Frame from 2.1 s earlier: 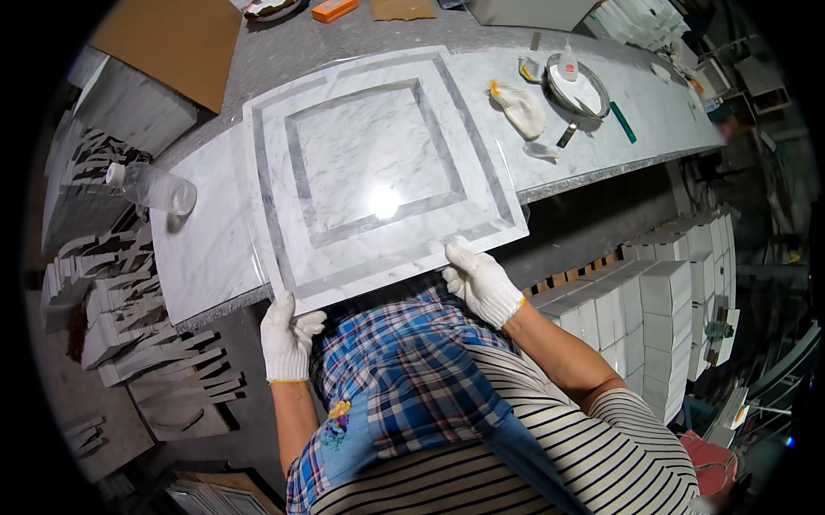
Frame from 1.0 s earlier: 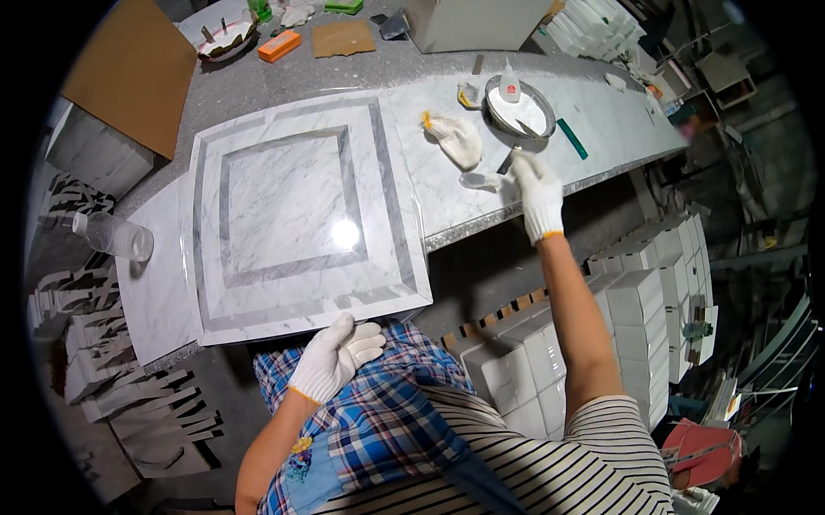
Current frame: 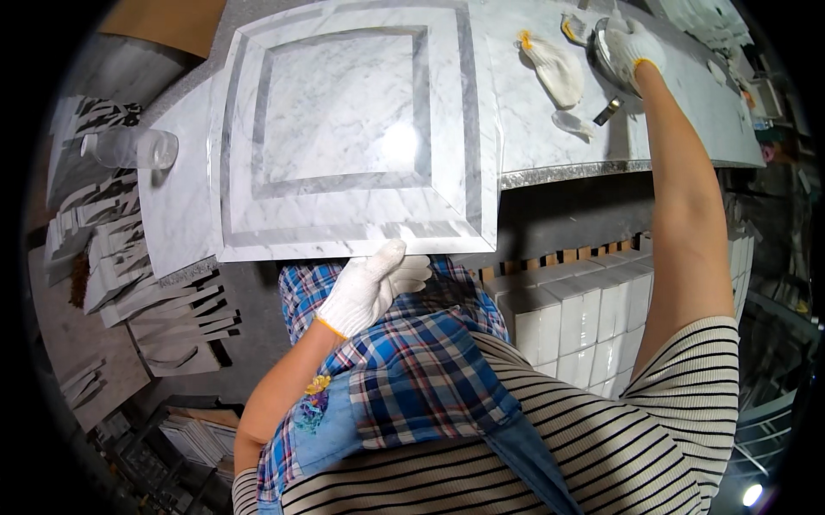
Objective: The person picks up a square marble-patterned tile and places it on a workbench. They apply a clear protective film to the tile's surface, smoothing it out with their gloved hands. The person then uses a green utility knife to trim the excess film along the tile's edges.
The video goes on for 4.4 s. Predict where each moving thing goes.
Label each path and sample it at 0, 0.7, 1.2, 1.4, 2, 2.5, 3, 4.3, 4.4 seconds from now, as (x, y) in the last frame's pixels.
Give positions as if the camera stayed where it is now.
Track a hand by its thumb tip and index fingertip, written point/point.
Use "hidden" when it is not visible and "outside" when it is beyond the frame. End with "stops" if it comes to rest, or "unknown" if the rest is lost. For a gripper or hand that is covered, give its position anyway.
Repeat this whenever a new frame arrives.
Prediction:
small glue squeeze bottle: (617, 27) (658, 22) (532, 222) (519, 245) (515, 254) (516, 253) (519, 253) (529, 263) (529, 263)
right hand: (611, 31)/(624, 21) (653, 21)/(670, 21) (532, 234)/(533, 208) (517, 256)/(521, 232) (514, 262)/(518, 241) (514, 259)/(519, 240) (515, 259)/(520, 241) (523, 268)/(529, 251) (523, 268)/(529, 251)

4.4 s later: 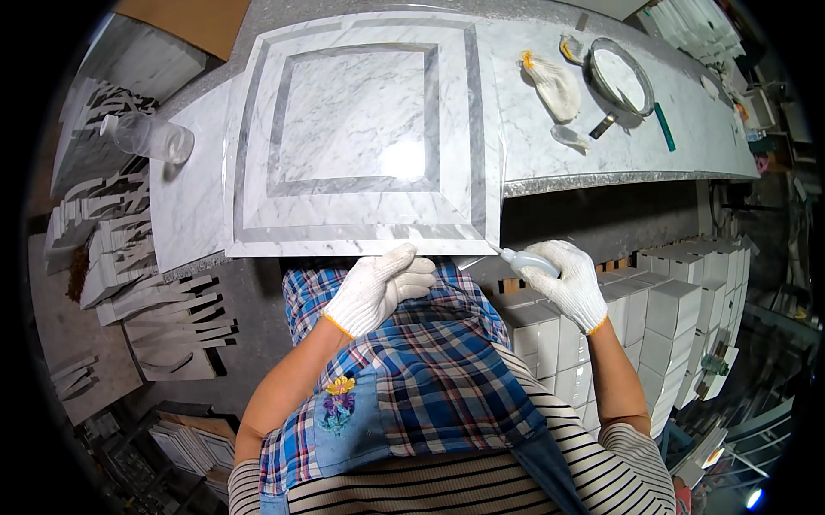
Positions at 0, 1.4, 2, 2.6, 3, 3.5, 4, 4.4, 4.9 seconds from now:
square marble tile with gray borders: (355, 118) (342, 121) (333, 118) (329, 116) stops
small glue squeeze bottle: (531, 264) (400, 242) (283, 227) (241, 236) (234, 240) (232, 238) (245, 227) (245, 225) (250, 219)
left hand: (408, 245)/(423, 255) (315, 239)/(333, 238) (333, 236)/(349, 238) (341, 240)/(355, 238) (342, 241)/(357, 240) stops
right hand: (524, 272)/(530, 257) (422, 251)/(423, 225) (310, 232)/(315, 208) (264, 238)/(273, 215) (259, 242)/(268, 220) (258, 241)/(267, 220) (272, 229)/(281, 209) (270, 227)/(282, 209) (276, 222)/(287, 206)

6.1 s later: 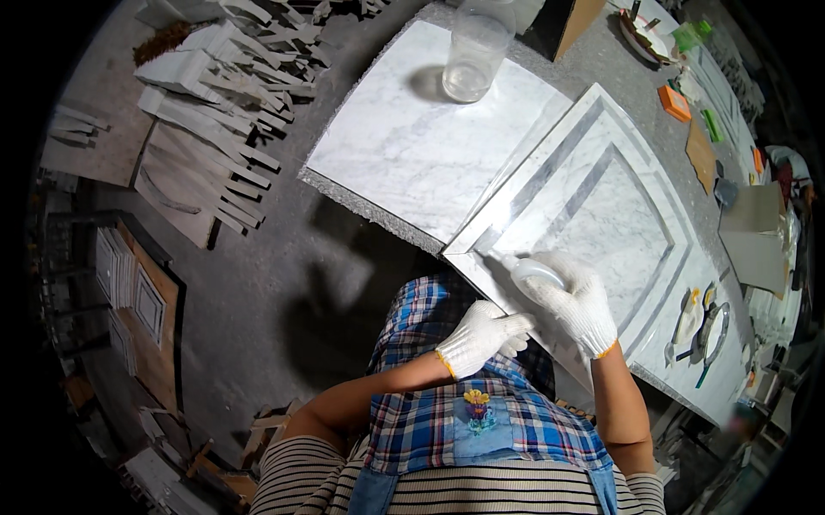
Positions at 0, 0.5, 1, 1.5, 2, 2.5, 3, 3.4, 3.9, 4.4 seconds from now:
square marble tile with gray borders: (603, 228) (612, 240) (609, 239) (604, 238) (606, 239) stops
small glue squeeze bottle: (534, 274) (631, 314) (719, 330) (716, 315) (720, 326) stops
left hand: (526, 323)/(527, 324) (520, 317)/(520, 325) (506, 300)/(506, 303) (503, 293)/(499, 301) stops
right hand: (529, 284)/(528, 266) (633, 319)/(630, 299) (716, 333)/(720, 333) (713, 318)/(717, 319) (701, 344)/(701, 341) (614, 366)/(600, 377) (611, 364)/(597, 374) stops

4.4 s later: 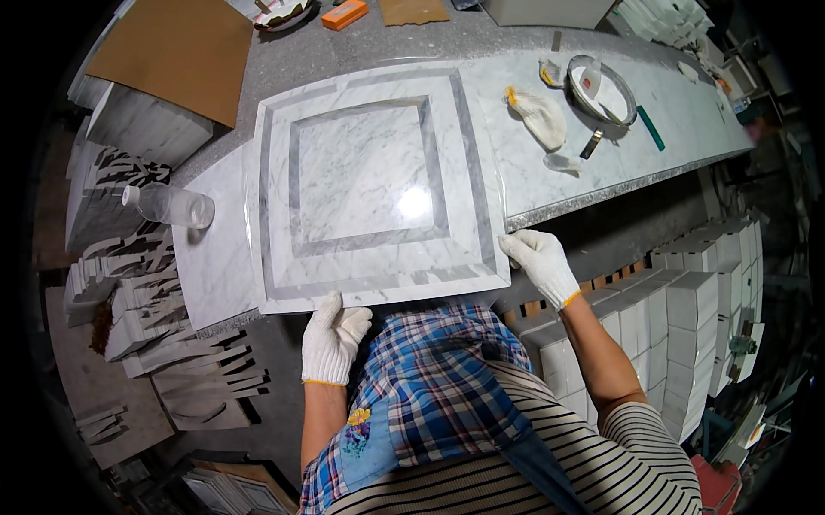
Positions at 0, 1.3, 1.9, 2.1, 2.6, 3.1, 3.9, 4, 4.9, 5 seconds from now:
square marble tile with gray borders: (367, 174) (366, 174) (365, 173) (366, 174) (366, 173) (360, 173) (337, 170) (336, 169) (353, 174) (355, 173)
left hand: (331, 293)/(343, 295) (331, 294)/(346, 298) (331, 296)/(346, 299) (332, 295)/(347, 299) (336, 296)/(348, 297) (362, 310)/(358, 299) (360, 295)/(372, 297) stops
right hand: (503, 239)/(509, 256) (500, 241)/(503, 264) (500, 242)/(501, 265) (501, 244)/(501, 259) (519, 224)/(515, 241) (510, 175)/(506, 166) (271, 228)/(267, 208) (271, 229)/(267, 208) (309, 131)/(306, 115) (334, 95)/(334, 82)

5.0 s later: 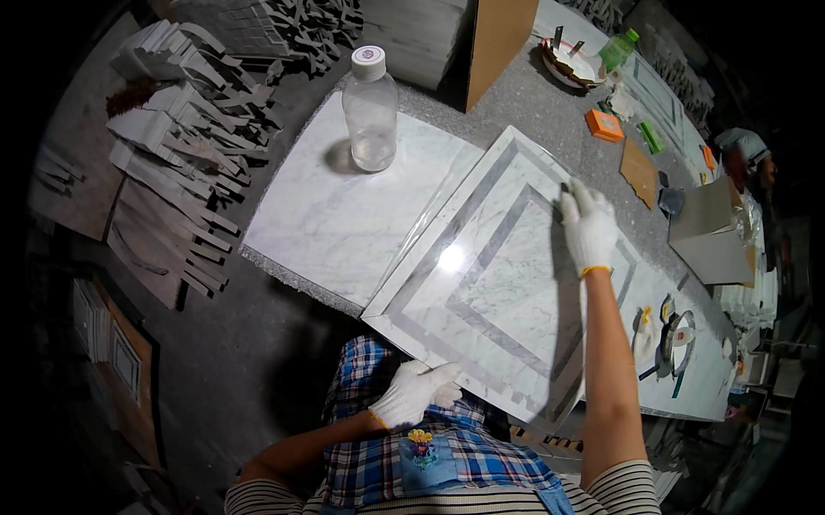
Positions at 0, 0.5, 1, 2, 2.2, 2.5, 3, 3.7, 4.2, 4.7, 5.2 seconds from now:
square marble tile with gray borders: (528, 273) (530, 279) (530, 277) (532, 282) (532, 291) (533, 293) (543, 286) (529, 274) (531, 270) (537, 263) (539, 276)
loose white glove with yellow cuff: (643, 337) (643, 337) (643, 337) (643, 337) (643, 337) (643, 337) (657, 327) (661, 333) stops
left hand: (453, 368)/(455, 372) (440, 371)/(447, 377) (441, 383)/(447, 381) (452, 363)/(456, 369) (455, 359)/(457, 366) (455, 357)/(456, 364) (438, 353)/(441, 371) (435, 355)/(433, 367) (417, 306)/(411, 321) (409, 218)/(403, 234) (425, 183)/(412, 187)
right hand: (566, 197)/(570, 183) (587, 191)/(591, 204) (582, 194)/(586, 205) (613, 236)/(621, 220) (617, 304)/(623, 286) (617, 345)/(624, 330) (632, 326)/(642, 313) (621, 244)/(627, 237) (626, 274)/(630, 277) (620, 320)/(622, 332) (583, 384)/(584, 396)

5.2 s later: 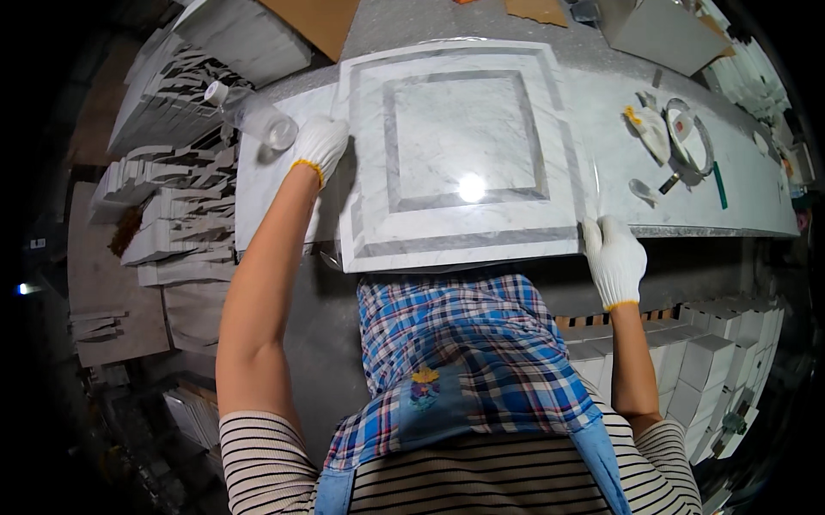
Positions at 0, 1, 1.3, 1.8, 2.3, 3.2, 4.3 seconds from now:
square marble tile with gray borders: (464, 136) (457, 142) (457, 142) (455, 142) (466, 138) (459, 141) (446, 142)
small glue squeeze bottle: (682, 125) (682, 125) (682, 125) (682, 125) (682, 125) (612, 163) (474, 249)
left hand: (337, 129)/(334, 139) (448, 273)/(459, 281) (430, 252)/(441, 256) (428, 253)/(439, 257) (423, 252)/(433, 258) (419, 255)/(436, 260) (398, 253)/(413, 258)
right hand: (587, 220)/(601, 235) (600, 246)/(594, 243) (623, 242)/(619, 234) (653, 215)/(650, 203) (695, 172)/(706, 163) (614, 164)/(613, 153) (475, 250)/(477, 237)

